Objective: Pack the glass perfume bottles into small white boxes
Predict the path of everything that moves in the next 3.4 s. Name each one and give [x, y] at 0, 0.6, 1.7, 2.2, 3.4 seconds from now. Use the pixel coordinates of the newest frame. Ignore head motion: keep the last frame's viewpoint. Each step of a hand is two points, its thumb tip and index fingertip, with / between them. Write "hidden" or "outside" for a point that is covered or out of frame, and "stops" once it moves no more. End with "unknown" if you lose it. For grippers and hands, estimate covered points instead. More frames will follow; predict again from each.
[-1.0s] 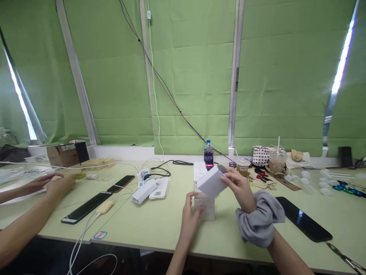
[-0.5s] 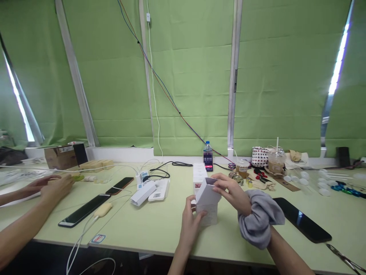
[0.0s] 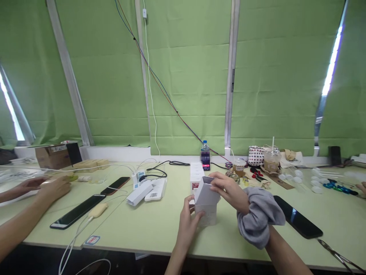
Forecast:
small white perfume box with red picture: [207, 215] [209, 215] [213, 219] [211, 217] [191, 202]
white cardboard box insert: [207, 195] [207, 205] hidden hidden hidden
left hand: [202, 211]/[196, 199] [201, 211]/[198, 197] [207, 215]/[207, 199] [208, 229]/[201, 199] [194, 208]/[197, 201]
right hand: [211, 186]/[213, 193] [207, 203]/[205, 208] [215, 201]/[210, 201] [214, 199]/[206, 196] [217, 194]/[212, 193]

